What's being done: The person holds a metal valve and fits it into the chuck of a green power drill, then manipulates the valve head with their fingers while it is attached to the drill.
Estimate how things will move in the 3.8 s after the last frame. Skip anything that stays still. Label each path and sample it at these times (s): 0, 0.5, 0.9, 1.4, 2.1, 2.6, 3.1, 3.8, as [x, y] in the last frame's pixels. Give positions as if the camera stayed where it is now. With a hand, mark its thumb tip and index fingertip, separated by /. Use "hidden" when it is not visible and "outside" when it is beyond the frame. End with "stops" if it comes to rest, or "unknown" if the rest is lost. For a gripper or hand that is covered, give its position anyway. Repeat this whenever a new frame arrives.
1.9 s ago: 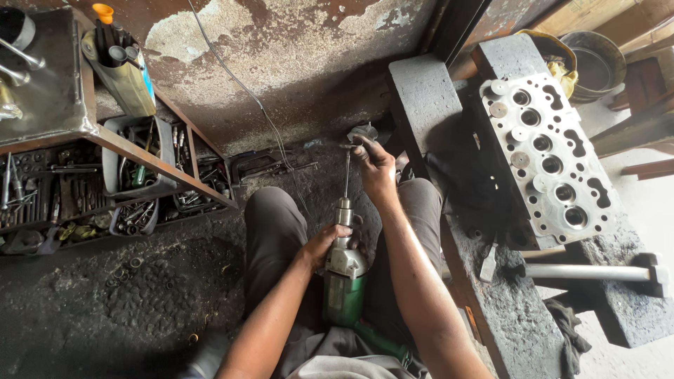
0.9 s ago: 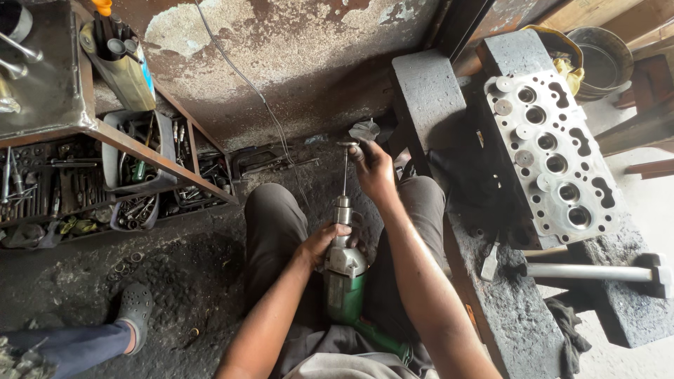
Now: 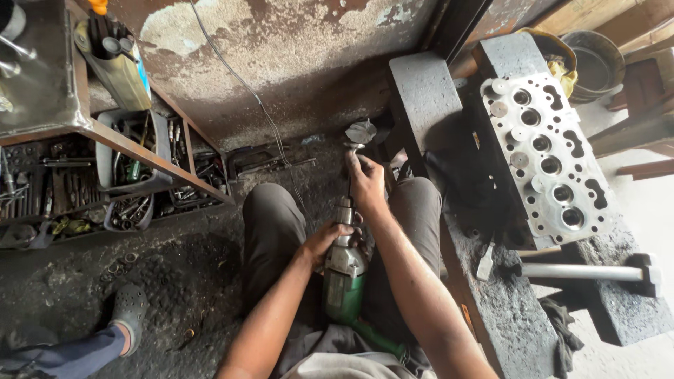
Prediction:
green power drill: [343, 279] [344, 279] [344, 278] [343, 278] [343, 277] [342, 275] [342, 277] [346, 311]
metal engine valve: [352, 158] [353, 158] [353, 157] [355, 161] [353, 161] [353, 159] [349, 159] [353, 188]
left hand: [351, 232]/[360, 220] [352, 231]/[360, 221] [352, 231]/[360, 219] [354, 232]/[362, 221] [352, 230]/[361, 219] [350, 229]/[359, 219] [347, 231]/[353, 223] [357, 284]/[363, 255]
right hand: [349, 154]/[346, 168] [348, 159]/[345, 172] [348, 157]/[350, 177] [361, 157]/[348, 162] [363, 149]/[349, 150] [358, 150]/[346, 156] [360, 147]/[352, 139] [369, 189]/[358, 169]

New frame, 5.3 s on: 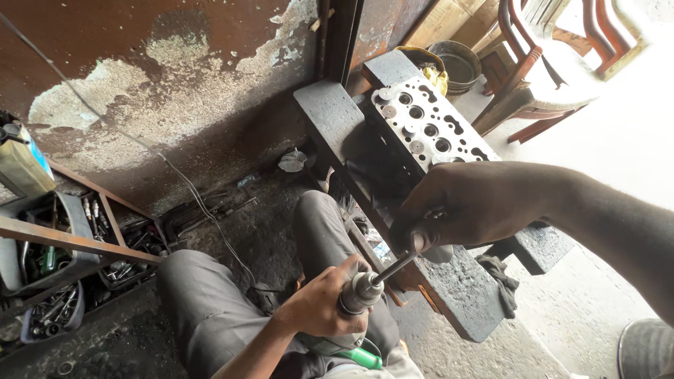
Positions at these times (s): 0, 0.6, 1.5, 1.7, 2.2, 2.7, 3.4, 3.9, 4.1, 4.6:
metal engine valve: [417, 253] [396, 263] [391, 267] [388, 263] [399, 261] [384, 269] [375, 275] stops
left hand: [366, 322]/[368, 283] [360, 322]/[360, 281] [361, 320]/[359, 284] [357, 318]/[356, 282] [359, 318]/[356, 276] [357, 320]/[354, 284] [354, 321]/[350, 286] [354, 320]/[353, 274] [353, 322]/[354, 276] [353, 323]/[348, 278]
right hand: [408, 253]/[392, 253] [383, 242]/[401, 260] [379, 261]/[364, 254] [378, 256]/[363, 251] [399, 249]/[411, 252] [366, 252]/[384, 263] [363, 258]/[350, 260] [346, 253]/[373, 271] [348, 253]/[365, 269] [359, 260]/[341, 258]

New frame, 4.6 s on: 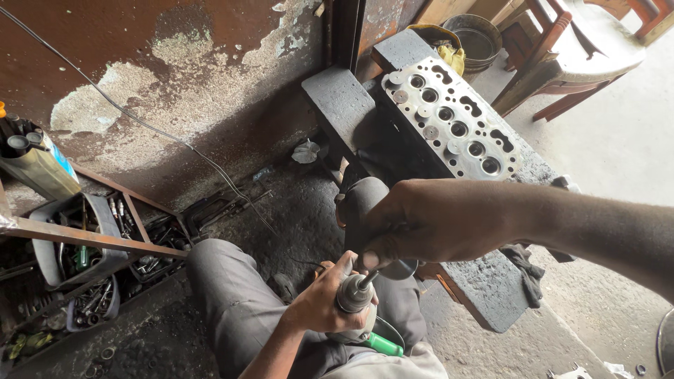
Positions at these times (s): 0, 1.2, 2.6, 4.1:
green power drill: [352, 321] [351, 324] [324, 323] [284, 308]
metal engine valve: [390, 270] [379, 273] [315, 258] [205, 197]
left hand: [366, 316]/[361, 270] [365, 321]/[360, 282] [331, 315]/[328, 269] [262, 258]/[260, 254]
right hand: [365, 260]/[348, 256] [380, 259]/[363, 255] [272, 271]/[295, 259] [339, 336]/[326, 307]

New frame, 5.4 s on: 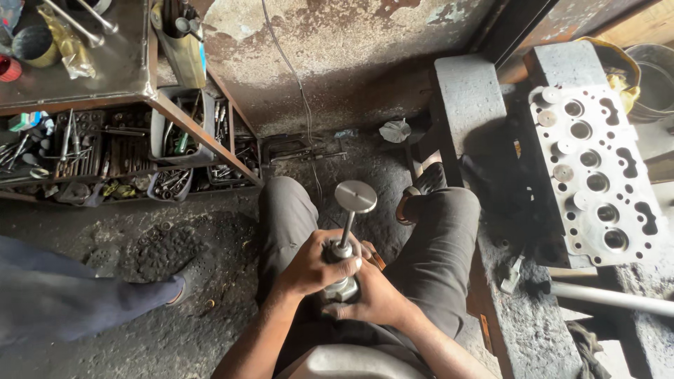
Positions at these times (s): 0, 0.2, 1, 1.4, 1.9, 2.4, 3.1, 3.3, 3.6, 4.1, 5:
green power drill: [340, 284] [343, 291] [346, 286] [346, 284] [347, 279] [331, 266] [367, 290] [369, 290] [381, 291] [384, 279] [383, 271]
metal engine valve: [353, 207] [363, 219] [358, 211] [354, 202] [360, 188] [322, 160] [395, 213] [421, 206] [498, 195] [487, 215] [631, 263]
left hand: [355, 268]/[358, 262] [364, 277]/[361, 272] [369, 269]/[361, 265] [368, 260]/[359, 258] [365, 239]/[356, 244] [343, 213]/[334, 227] [375, 281]/[372, 241] [387, 283]/[382, 262] [398, 289]/[390, 284] [397, 276]/[390, 270] [388, 258]/[383, 258]
right hand: [330, 315]/[332, 265] [331, 318]/[332, 275] [332, 311]/[331, 267] [333, 307]/[333, 268] [334, 297]/[335, 266] [319, 286]/[327, 244] [383, 249]/[380, 215] [396, 234]/[395, 202] [499, 206]/[471, 176] [486, 226]/[464, 206] [613, 258]/[615, 252]

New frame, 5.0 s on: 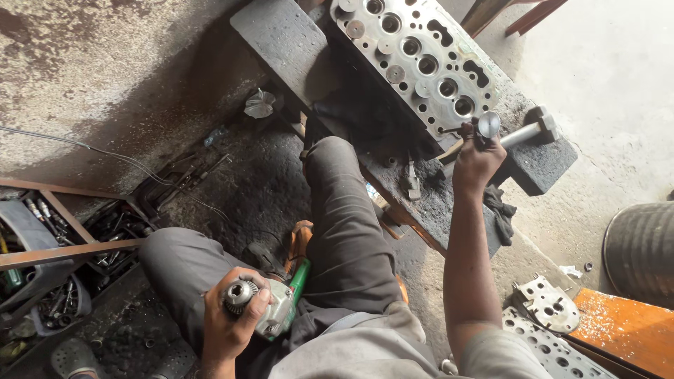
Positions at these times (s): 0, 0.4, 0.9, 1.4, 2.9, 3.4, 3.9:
green power drill: [269, 305] [270, 306] [268, 305] [267, 304] [248, 332] [240, 338] [233, 321]
metal engine valve: [479, 126] [454, 122] [447, 111] stops
metal engine valve: [423, 88] [423, 88] [423, 88] [420, 85] [193, 323] [161, 321] [77, 272]
left hand: [264, 291]/[263, 290] [270, 292]/[268, 290] [266, 293]/[265, 289] [265, 291]/[263, 288] [263, 307]/[255, 304] [256, 319]/[248, 308] [177, 299]/[178, 298]
right hand: [468, 127]/[467, 121] [448, 128]/[445, 124] [463, 130]/[466, 112] [414, 88]/[423, 78] [239, 326]/[210, 283] [220, 354]/[160, 289] [291, 296]/[268, 289]

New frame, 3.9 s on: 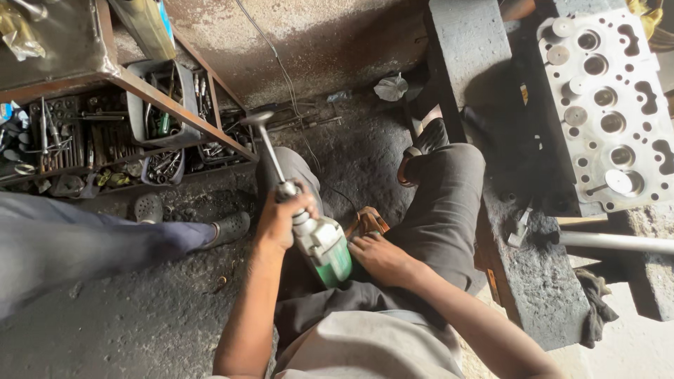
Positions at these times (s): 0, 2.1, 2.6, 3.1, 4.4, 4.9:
green power drill: [322, 247] hidden hidden hidden [326, 217] [325, 218]
metal engine valve: [264, 135] hidden hidden hidden [314, 84] [318, 82]
right hand: [366, 262]/[350, 243] [345, 250]/[348, 245] [347, 248]/[351, 246] [354, 253]/[353, 240] [341, 284]/[349, 242] [346, 277]/[353, 253]

